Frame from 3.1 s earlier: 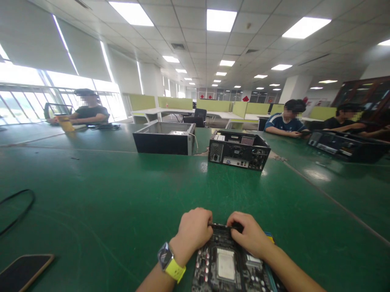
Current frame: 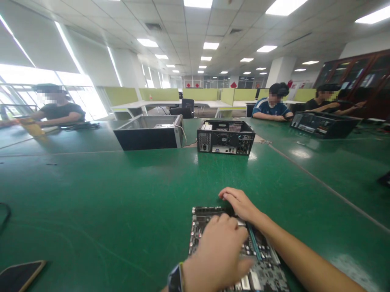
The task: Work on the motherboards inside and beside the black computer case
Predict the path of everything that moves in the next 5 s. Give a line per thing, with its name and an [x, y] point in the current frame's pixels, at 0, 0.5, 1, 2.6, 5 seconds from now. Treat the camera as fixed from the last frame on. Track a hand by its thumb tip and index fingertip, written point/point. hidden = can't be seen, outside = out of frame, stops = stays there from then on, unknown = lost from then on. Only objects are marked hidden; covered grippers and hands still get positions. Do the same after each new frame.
loose motherboard: [232, 247] [230, 244] [175, 208] [95, 185] [95, 185]
black computer case with blue fan: [225, 138] [225, 138] [225, 138] [241, 185] [225, 226]
left hand: [250, 259]/[244, 240] [273, 269]/[269, 263] [190, 230]/[202, 211] [223, 181]/[217, 178] [215, 204]/[221, 200]
right hand: [225, 194]/[219, 198] [235, 184]/[231, 185] [239, 178]/[237, 177] [239, 193]/[239, 193] [235, 198]/[234, 194]

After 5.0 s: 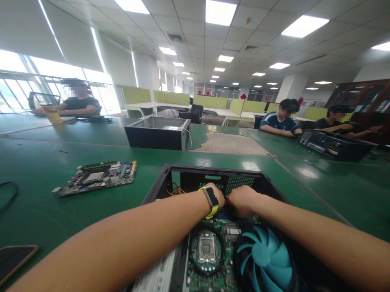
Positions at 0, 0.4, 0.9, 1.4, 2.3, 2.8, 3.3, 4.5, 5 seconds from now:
black computer case with blue fan: [222, 239] [222, 239] [222, 239] [222, 239] [222, 239] [234, 207] [243, 179] [246, 151] [246, 149]
left hand: [214, 214]/[221, 211] [213, 215]/[220, 209] [214, 215]/[220, 211] [215, 217]/[223, 213] [221, 219]/[218, 208] unknown
right hand: [236, 211]/[235, 206] [239, 208]/[236, 205] [237, 209]/[236, 207] [237, 210]/[236, 208] [235, 220]/[234, 218] unknown

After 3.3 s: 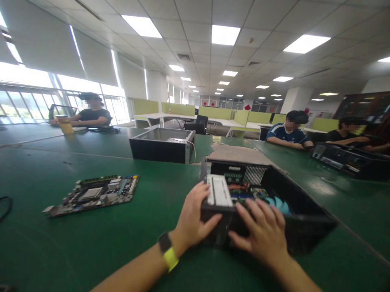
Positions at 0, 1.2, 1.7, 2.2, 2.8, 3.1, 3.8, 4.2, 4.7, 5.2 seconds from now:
loose motherboard: [97, 194] hidden [99, 194] [96, 197] [176, 239] outside outside stops
black computer case with blue fan: [256, 207] [256, 170] [256, 168] [253, 166] [255, 170] stops
right hand: [238, 237]/[235, 210] [245, 176]/[253, 161] [241, 172]/[249, 159] [240, 173]/[249, 158] [210, 188]/[221, 176] [196, 218]/[205, 201] [219, 267]/[218, 268] [222, 265]/[222, 266] [224, 270]/[219, 270] [225, 267]/[218, 267]

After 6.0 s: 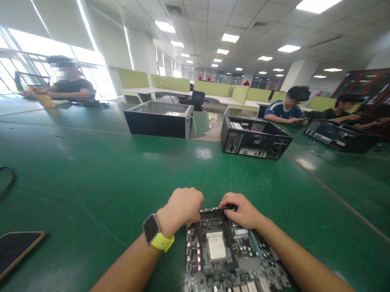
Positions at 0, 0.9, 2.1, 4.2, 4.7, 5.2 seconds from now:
loose motherboard: [229, 251] [229, 251] [229, 251] hidden [91, 167] [91, 167]
right hand: [227, 212]/[221, 213] [228, 212]/[222, 213] [228, 211]/[222, 213] [241, 180]/[238, 183] [242, 158]/[243, 155] [239, 137]/[244, 131]

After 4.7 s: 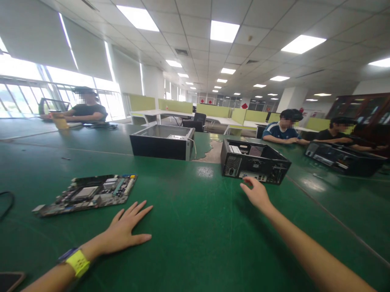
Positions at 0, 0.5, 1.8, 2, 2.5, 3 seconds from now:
black computer case with blue fan: [254, 162] [253, 160] [253, 241] [239, 255] [231, 246] [231, 246]
right hand: [242, 184]/[243, 180] [238, 160]/[243, 154] [227, 279]/[237, 268] [218, 247]/[224, 242] [240, 223]/[238, 213] [240, 219]/[235, 213]

